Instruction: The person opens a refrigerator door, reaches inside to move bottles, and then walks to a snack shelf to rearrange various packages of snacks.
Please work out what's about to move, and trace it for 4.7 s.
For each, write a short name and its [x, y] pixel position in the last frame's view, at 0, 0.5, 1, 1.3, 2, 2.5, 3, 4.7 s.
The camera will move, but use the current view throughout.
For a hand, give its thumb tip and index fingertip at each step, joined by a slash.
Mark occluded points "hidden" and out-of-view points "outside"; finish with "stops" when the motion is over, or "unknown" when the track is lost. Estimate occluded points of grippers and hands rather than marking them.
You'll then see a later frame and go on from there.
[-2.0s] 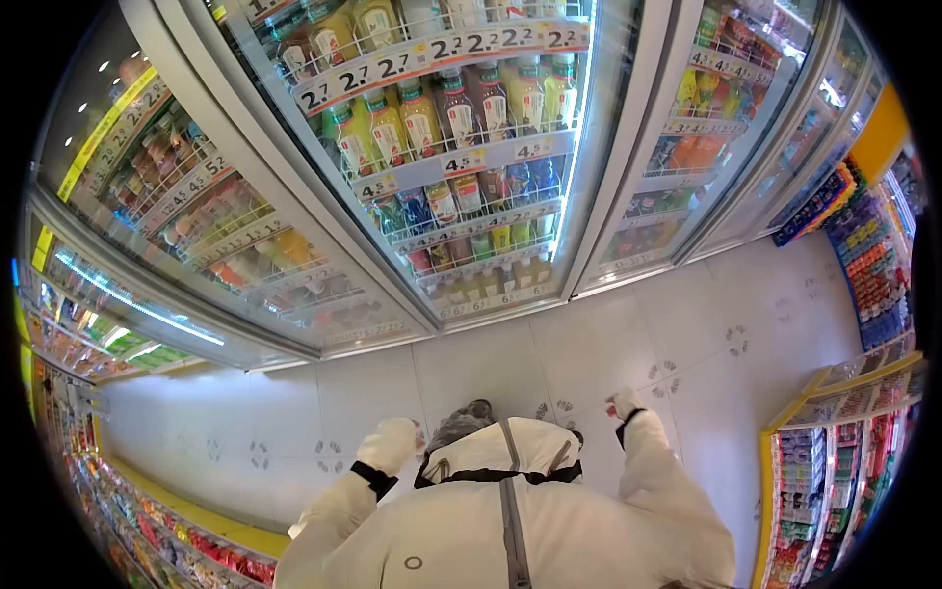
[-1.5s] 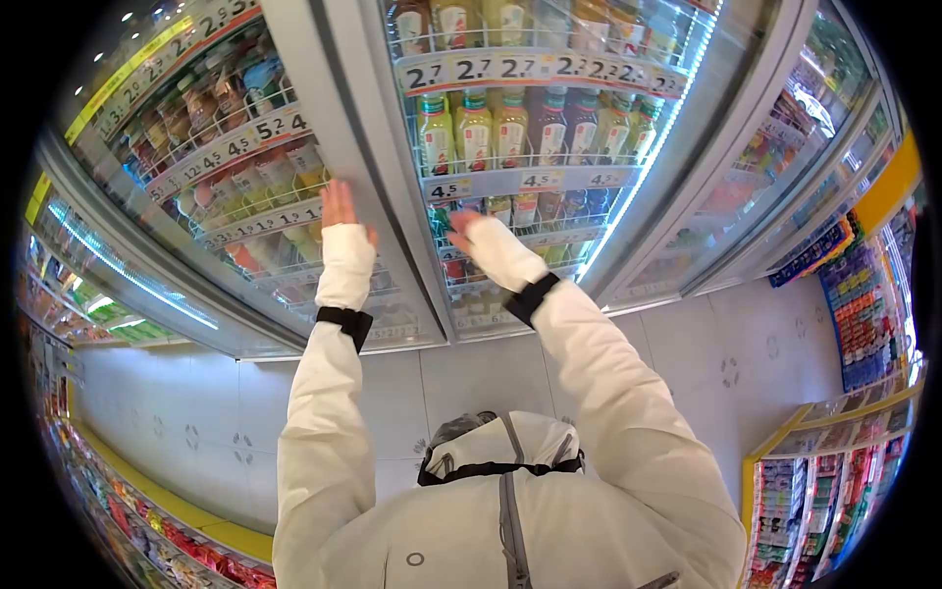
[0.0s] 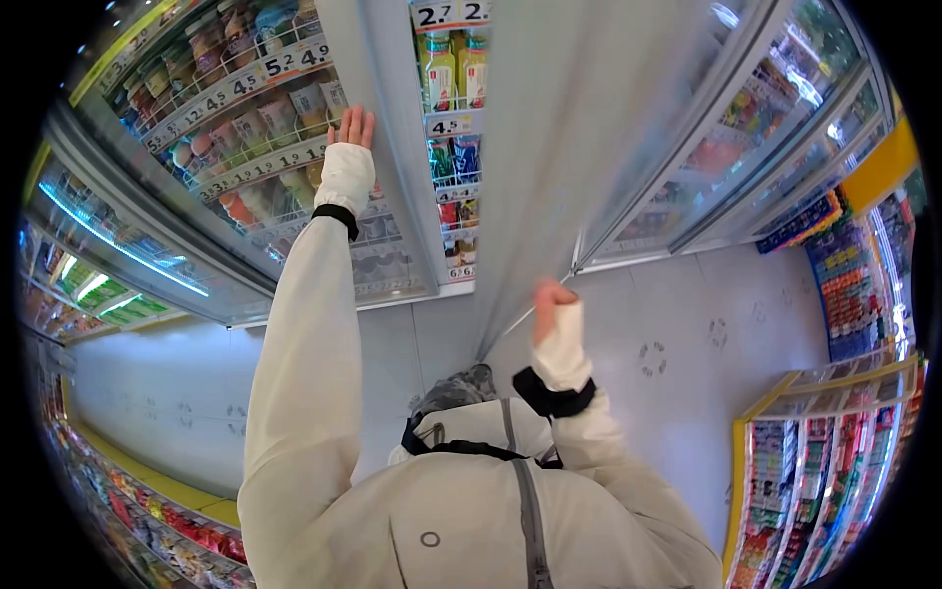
glass refrigerator door: [596, 169] [713, 305] [707, 296] [700, 294] [697, 307] [693, 302] stops
left hand: [362, 152]/[367, 112] [495, 192]/[497, 185] [522, 142]/[521, 133] [511, 154]/[511, 147] [500, 142]/[496, 136] [514, 142]/[503, 137] [512, 146]/[507, 142] [547, 137]/[549, 121]
right hand: [539, 289]/[533, 303] [713, 408]/[698, 404] [757, 404]/[720, 414] [761, 406]/[726, 412] [767, 415]/[732, 428] [766, 410]/[732, 420] [764, 413]/[730, 422] [761, 410]/[727, 430]

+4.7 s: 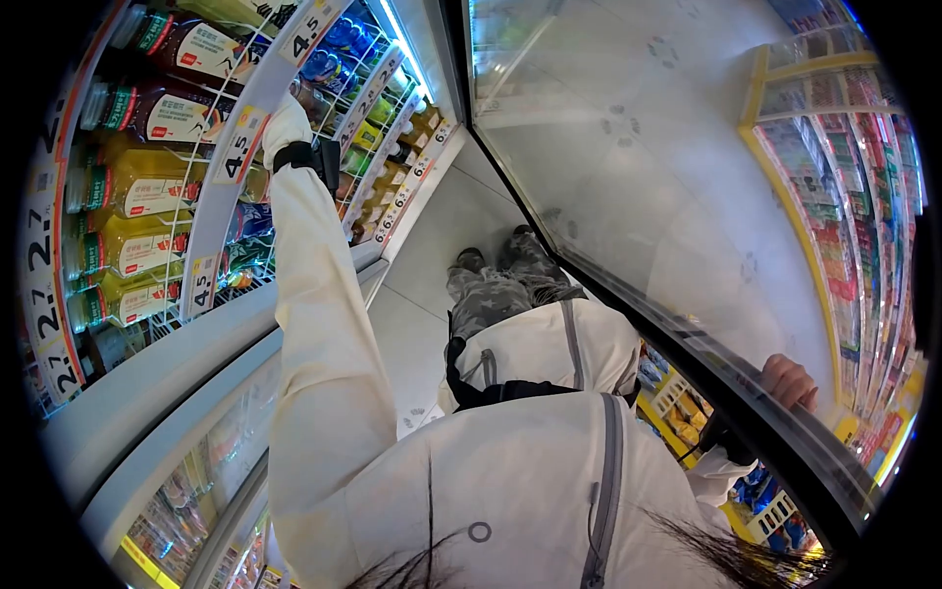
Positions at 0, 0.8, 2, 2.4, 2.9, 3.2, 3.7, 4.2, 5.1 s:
glass refrigerator door: [670, 177] [654, 176] [655, 182] [655, 180] [654, 186] [675, 212] [647, 259] [215, 464] hidden
left hand: [292, 99]/[273, 80] [284, 112]/[273, 94] [285, 110]/[277, 95] [300, 109]/[288, 100] [333, 202]/[338, 194] [387, 266]/[391, 263] [421, 386]/[418, 380] [403, 445]/[409, 441] [504, 474]/[509, 468]
right hand: [816, 387]/[776, 413] [814, 391]/[780, 416] [812, 386]/[779, 413] [811, 394]/[778, 418] [807, 403]/[771, 418] [784, 419]/[743, 439] [646, 408]/[651, 385] [338, 472]/[320, 437] [217, 398]/[204, 384]

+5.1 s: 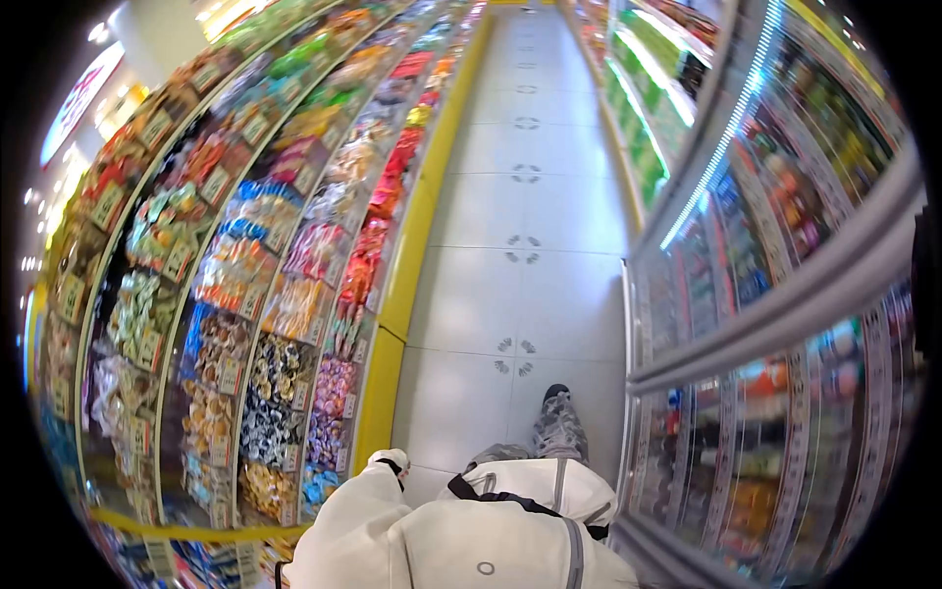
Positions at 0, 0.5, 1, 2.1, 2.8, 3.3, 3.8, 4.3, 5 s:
left hand: [405, 456]/[405, 465] [431, 338]/[427, 345] [446, 482]/[447, 484] [298, 169]/[287, 161] [309, 163]/[285, 154] [296, 152]/[283, 152] [275, 153]/[269, 156] [308, 162]/[281, 161] [304, 160]/[279, 153]
right hand: [745, 568]/[755, 569] [638, 341]/[634, 347] [546, 232]/[548, 242] [314, 146]/[301, 137] [308, 144]/[294, 141] [302, 150]/[291, 146] [284, 151]/[277, 148] [295, 150]/[291, 142] [296, 145]/[289, 134]

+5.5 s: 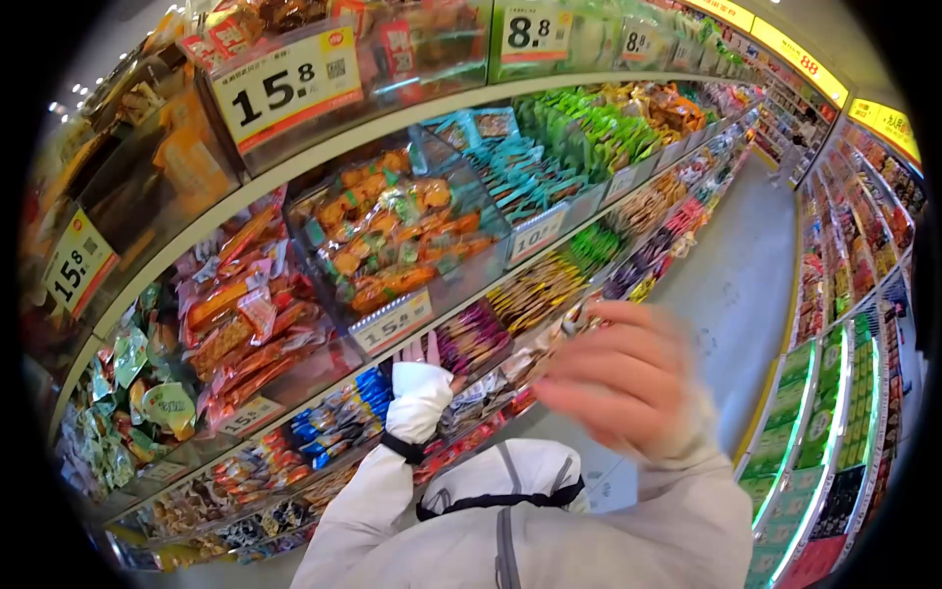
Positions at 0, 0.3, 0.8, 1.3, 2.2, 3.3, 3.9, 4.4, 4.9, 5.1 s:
clear pack of orange snacks with green label: [415, 265] [415, 265] [415, 265] [397, 261] [418, 243] [412, 253] [409, 252] [397, 260] stops
clear pack of orange snacks with green label: hidden hidden [357, 202] [357, 202] [357, 202] [357, 202] [357, 202] [348, 194] [358, 186] [366, 185]
left hand: [462, 375]/[429, 326] [457, 379]/[430, 331] [368, 312]/[370, 291] [352, 259]/[344, 255] [386, 262]/[368, 242] [432, 292]/[409, 233] [440, 285]/[395, 234] [439, 287]/[392, 229] [430, 287]/[413, 261] [418, 257]/[397, 259]

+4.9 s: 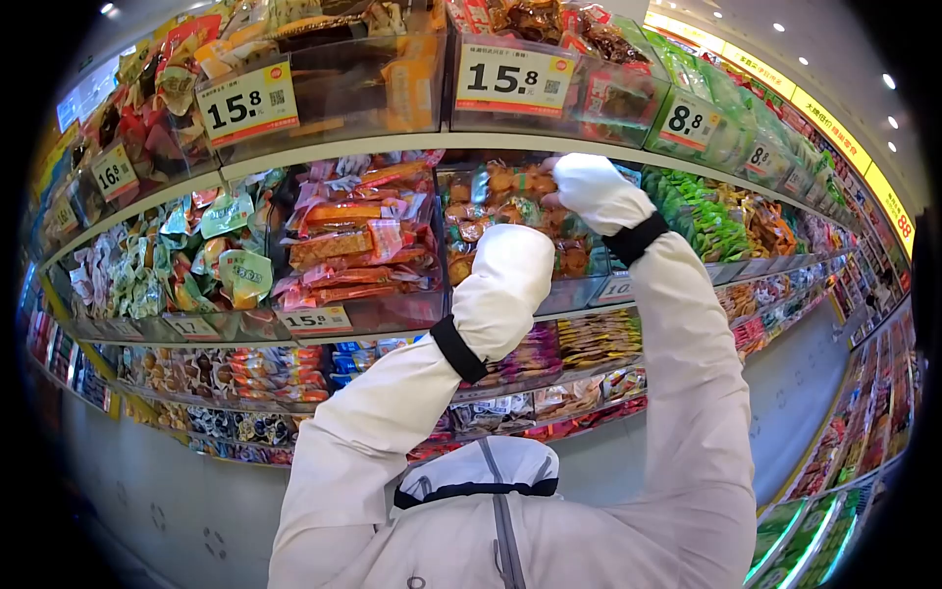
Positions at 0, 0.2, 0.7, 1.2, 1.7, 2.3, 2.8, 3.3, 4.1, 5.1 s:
clear pack of orange snacks with green label: [511, 181] [520, 183] [495, 202] hidden hidden [489, 199] [493, 190] [504, 204] [510, 201] [500, 202]
red-pink pack of brown snack strips: [343, 244] [343, 244] [343, 244] [361, 242] [368, 233] [369, 244] [361, 246] [345, 242] stops
left hand: [540, 284]/[532, 259] [537, 258]/[518, 252] [527, 280]/[533, 231] [334, 289]/[333, 234] [328, 275]/[331, 217] [382, 294]/[381, 235] [404, 291]/[395, 230] [455, 268]/[468, 249] [488, 254]/[520, 214] [472, 287]/[488, 254]
right hand: [552, 195]/[549, 169] [576, 188]/[575, 182] [533, 211]/[528, 205] [445, 238]/[462, 223] [434, 221]/[427, 211] [523, 259]/[531, 239] [524, 175]/[532, 169] [562, 246]/[558, 235] [539, 208]/[546, 197] [579, 224]/[572, 220]

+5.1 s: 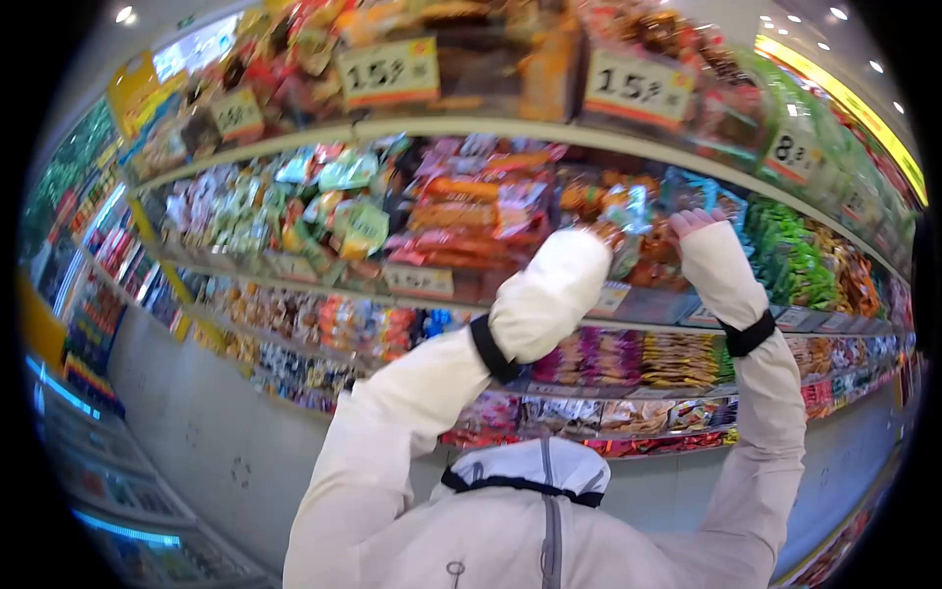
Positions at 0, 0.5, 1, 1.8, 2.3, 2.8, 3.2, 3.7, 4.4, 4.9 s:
clear pack of orange snacks with green label: [615, 203] [637, 202] [637, 202] [637, 202] hidden hidden hidden hidden hidden hidden
left hand: [577, 279]/[598, 249] [623, 283]/[641, 234] [668, 299]/[688, 251] [662, 329]/[680, 294] [646, 212]/[661, 170] [646, 160]/[628, 156] [649, 208]/[643, 177] [682, 252]/[679, 215] [803, 296]/[812, 284] [796, 289]/[806, 278]
right hand: [684, 238]/[678, 233] [690, 226]/[685, 207] [745, 285]/[749, 270] [726, 326]/[754, 293] [779, 440]/[796, 406] [781, 442]/[784, 423] [778, 429]/[779, 412] [835, 302]/[837, 293] [835, 302]/[835, 298] [832, 304]/[834, 302]

